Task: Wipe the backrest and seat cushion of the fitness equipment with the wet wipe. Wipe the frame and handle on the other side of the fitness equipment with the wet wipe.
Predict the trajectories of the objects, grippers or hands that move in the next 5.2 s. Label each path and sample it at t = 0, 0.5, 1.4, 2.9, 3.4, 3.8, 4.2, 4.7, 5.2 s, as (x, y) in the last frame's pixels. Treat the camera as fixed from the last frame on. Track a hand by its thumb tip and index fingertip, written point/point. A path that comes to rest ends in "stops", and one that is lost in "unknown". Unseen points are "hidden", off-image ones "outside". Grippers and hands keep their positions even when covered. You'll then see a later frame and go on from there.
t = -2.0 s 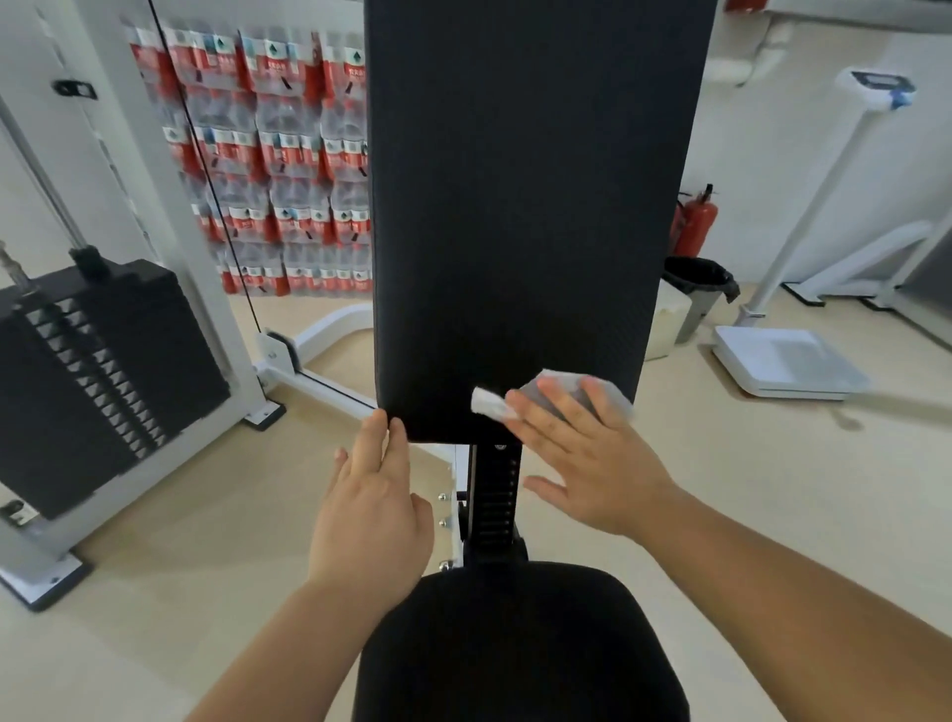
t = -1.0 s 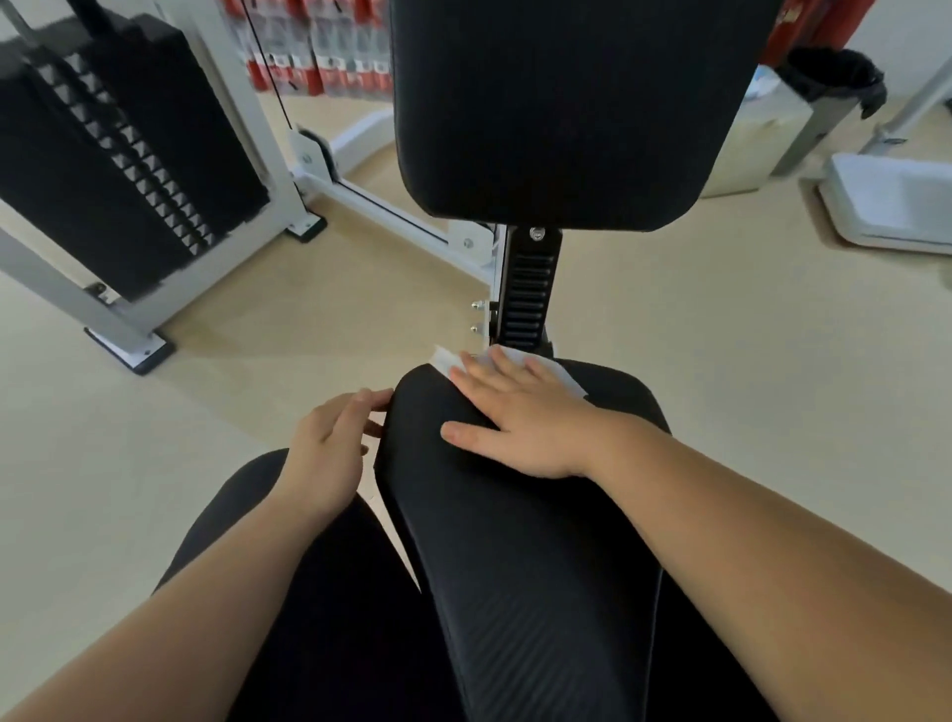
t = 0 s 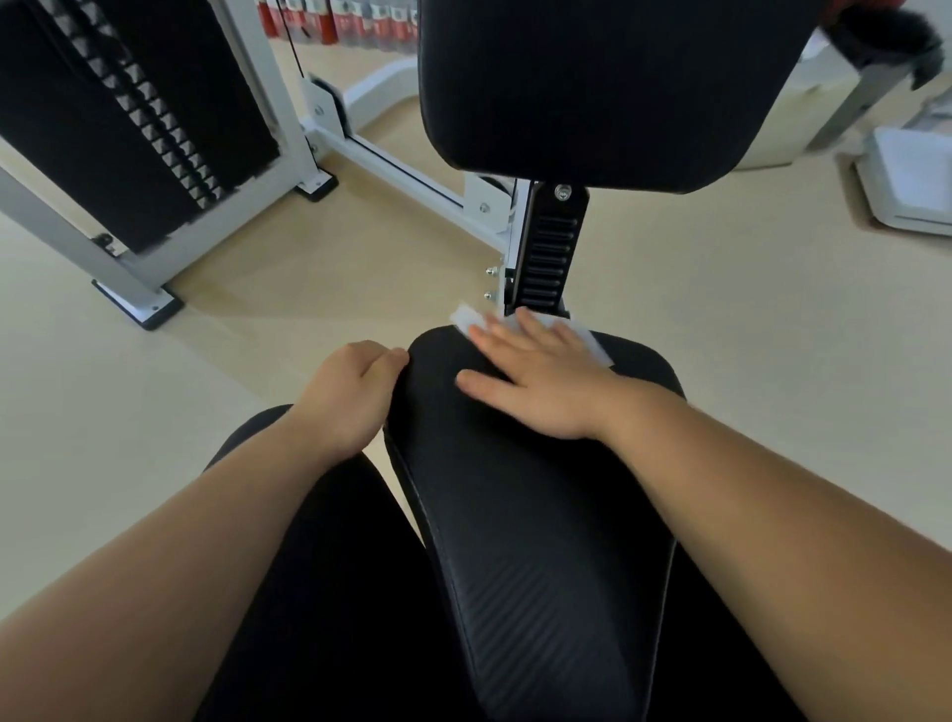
white wet wipe: (533, 333) (609, 352) (564, 523) (519, 492) (512, 391) (399, 457) hidden hidden hidden
left hand: (400, 345)/(399, 383) (428, 384)/(422, 437) (474, 401)/(428, 437) (375, 420)/(420, 418) (343, 400)/(388, 377) (220, 368)/(331, 394) unknown
right hand: (460, 382)/(463, 326) (609, 403)/(577, 352) (501, 642)/(481, 505) (458, 593)/(457, 474) (439, 437)/(447, 375) (409, 465)/(353, 419) unknown

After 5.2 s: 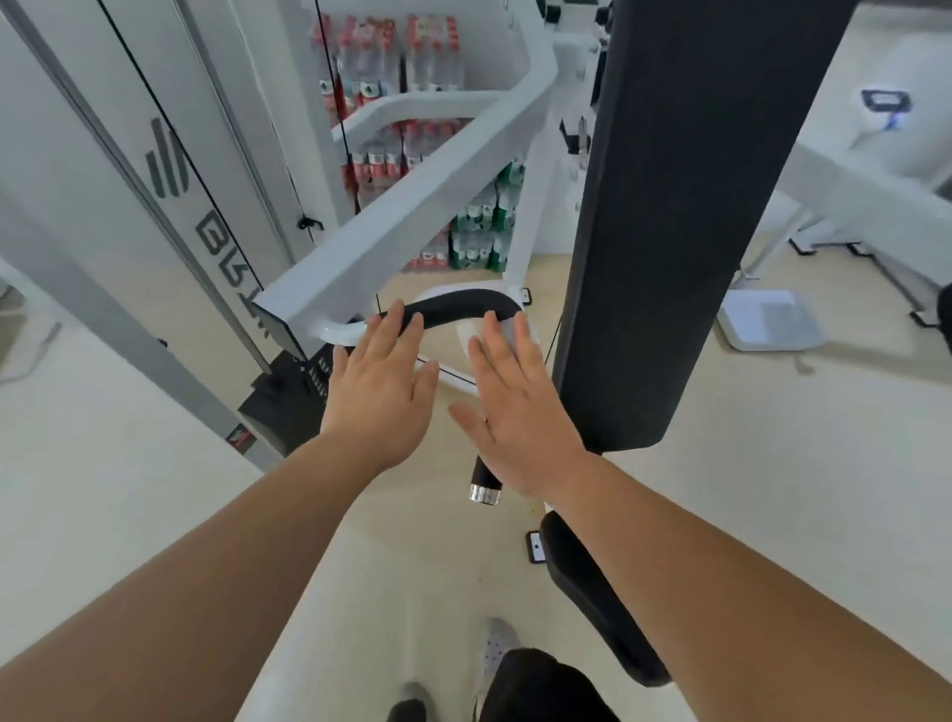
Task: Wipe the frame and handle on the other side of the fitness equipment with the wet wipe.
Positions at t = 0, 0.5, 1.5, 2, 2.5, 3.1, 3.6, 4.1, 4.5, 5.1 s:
white wet wipe: (491, 336) (469, 314) (458, 306) (449, 303) (481, 310) (485, 294) (502, 361) (490, 439) (504, 368) (504, 347)
left hand: (430, 356)/(414, 310) (390, 353)/(403, 305) (316, 292)/(319, 277) (320, 297)/(322, 281) (323, 301)/(326, 274) (399, 355)/(417, 310) (419, 381)/(415, 312) (426, 390)/(417, 309) (424, 393)/(419, 313) (418, 391)/(417, 310)
right hand: (454, 398)/(479, 338) (466, 321)/(463, 272) (402, 300)/(412, 300) (408, 279)/(449, 313) (429, 286)/(456, 283) (485, 295)/(487, 279) (453, 393)/(492, 348) (440, 483)/(482, 414) (483, 401)/(497, 337) (449, 377)/(496, 327)

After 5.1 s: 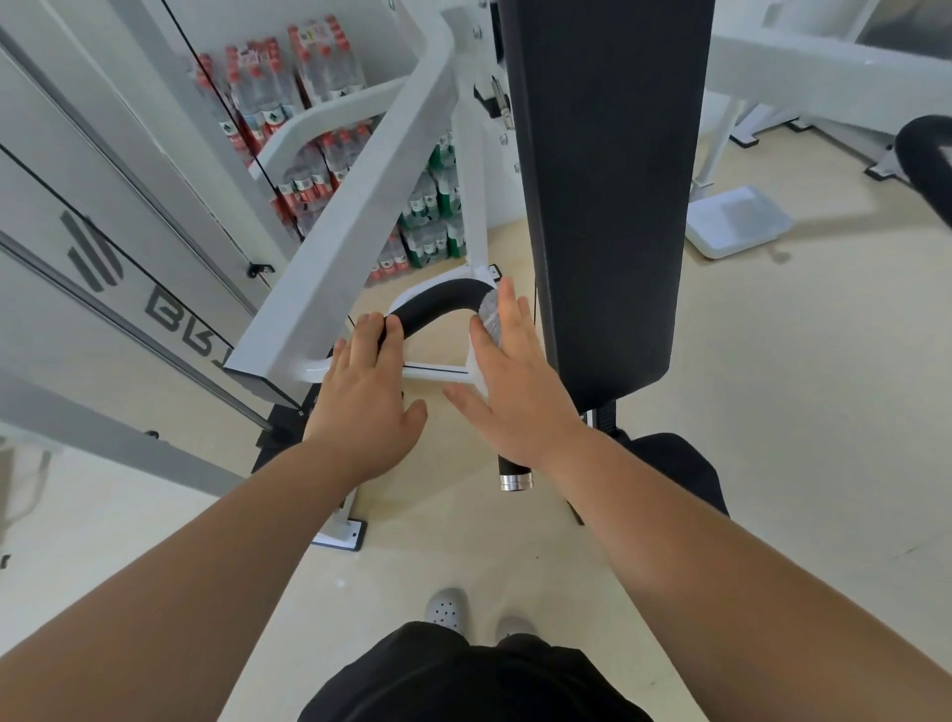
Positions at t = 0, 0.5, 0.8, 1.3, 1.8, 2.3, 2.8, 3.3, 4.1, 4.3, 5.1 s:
white wet wipe: (489, 330) (479, 292) (410, 276) (305, 252) (266, 291) (255, 295) (260, 239) (283, 271) (249, 328) (257, 315) (234, 330)
left hand: (419, 401)/(392, 321) (409, 391)/(391, 320) (325, 336)/(317, 293) (217, 297)/(258, 304) (233, 272)/(278, 289) (230, 284)/(275, 301) (226, 310)/(252, 317) (207, 338)/(264, 353) (239, 362)/(286, 372) (236, 360)/(280, 373) (196, 370)/(262, 375)
right hand: (445, 378)/(476, 313) (440, 357)/(466, 293) (421, 283)/(416, 261) (242, 304)/(271, 256) (207, 338)/(241, 290) (187, 364)/(228, 314) (205, 292)/(276, 307) (246, 290)/(305, 299) (223, 359)/(256, 347) (242, 334)/(259, 333) (201, 344)/(250, 338)

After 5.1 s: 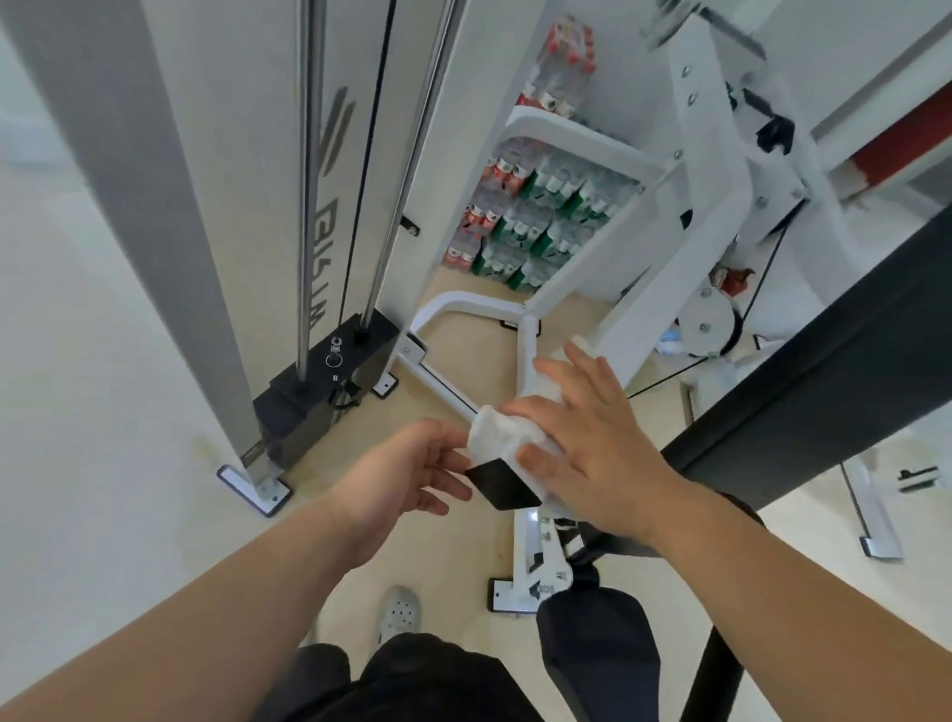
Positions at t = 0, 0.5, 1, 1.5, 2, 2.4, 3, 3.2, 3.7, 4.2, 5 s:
white wet wipe: (524, 417) (557, 365) (635, 327) (659, 282) (691, 268) (672, 308) (613, 362) (622, 351) (673, 306) (695, 269) (706, 254)
left hand: (451, 429)/(481, 450) (522, 345)/(530, 368) (636, 315)/(634, 337) (654, 331)/(588, 314) (662, 330)/(596, 310) (678, 344)/(599, 312) (672, 304)/(600, 304) (660, 300)/(610, 308) (681, 308)/(603, 307) (667, 324)/(581, 320) (717, 254)/(664, 254)
right hand: (517, 439)/(500, 409) (531, 387)/(569, 325) (591, 358)/(622, 318) (635, 277)/(671, 260) (659, 264)/(694, 263) (657, 367)/(667, 297) (597, 430)/(595, 369) (606, 421)/(598, 353) (647, 367)/(645, 291) (691, 303)/(652, 278) (706, 258)/(698, 240)

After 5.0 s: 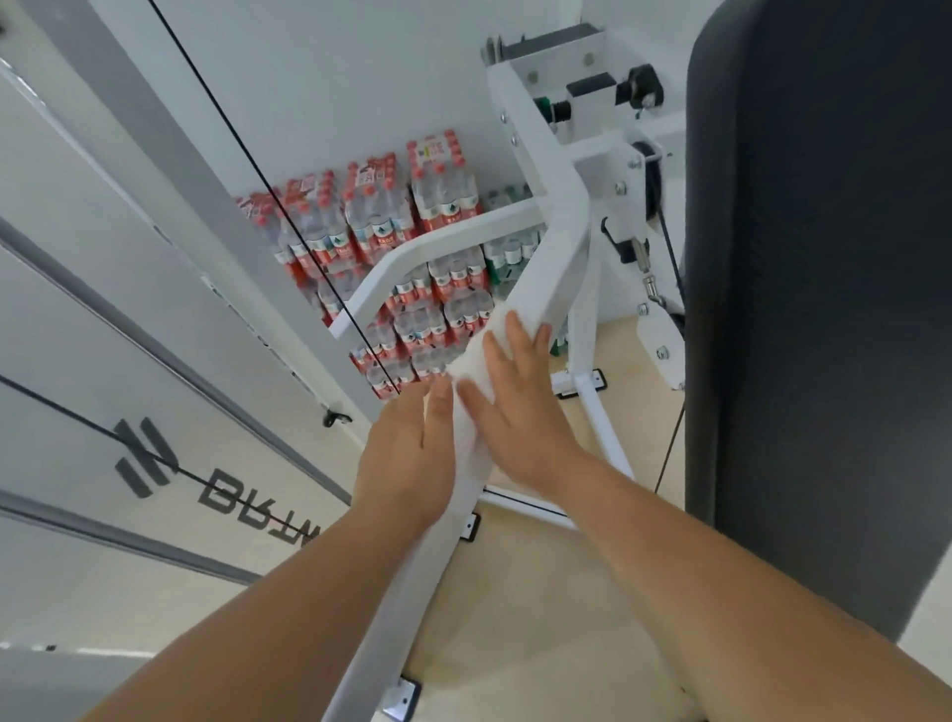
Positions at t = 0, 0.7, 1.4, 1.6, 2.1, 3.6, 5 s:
white wet wipe: (488, 348) (477, 367) (512, 288) (555, 227) (508, 285) (482, 324) (421, 425)
left hand: (439, 378)/(445, 376) (434, 371)/(447, 390) (494, 315)/(511, 342) (500, 325)/(506, 346) (491, 326)/(505, 344) (465, 356)/(459, 358) (386, 403)/(427, 435)
right hand: (458, 373)/(494, 325) (463, 408)/(488, 351) (496, 285)/(520, 269) (537, 216)/(553, 229) (489, 308)/(525, 268) (453, 343)/(504, 336) (396, 433)/(439, 436)

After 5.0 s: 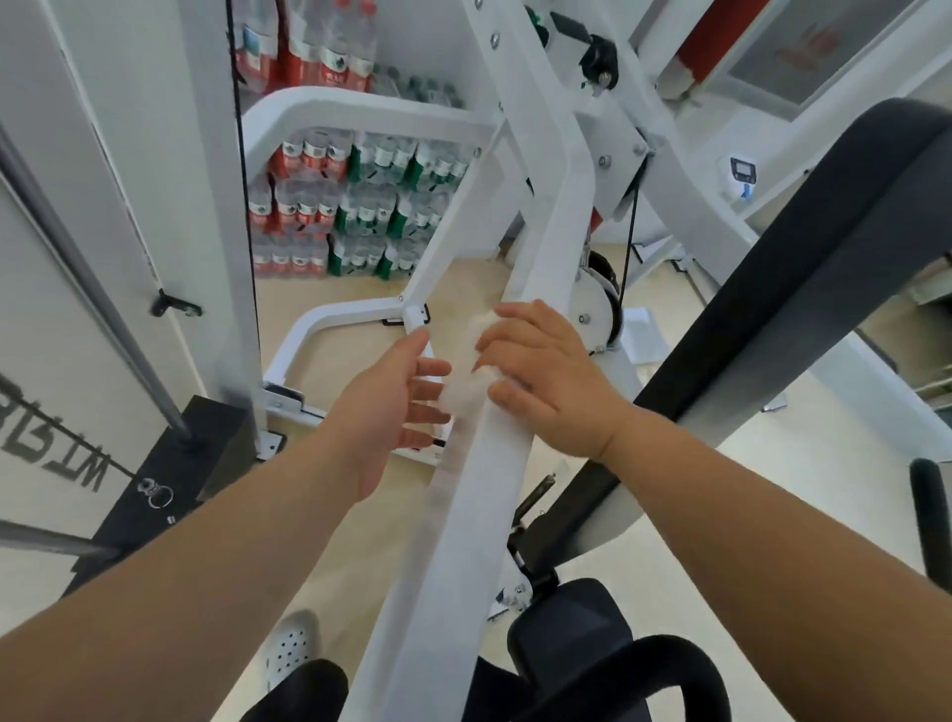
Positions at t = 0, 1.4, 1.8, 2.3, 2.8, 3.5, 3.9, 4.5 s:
white wet wipe: (483, 365) (556, 217) (521, 336) (476, 550) outside hidden hidden hidden
left hand: (425, 329)/(455, 371) (534, 298)/(528, 251) (512, 293)/(536, 321) (442, 553)/(479, 569) outside unknown
right hand: (484, 373)/(476, 376) (567, 203)/(562, 203) (509, 387)/(515, 330) (459, 689)/(453, 534) outside unknown

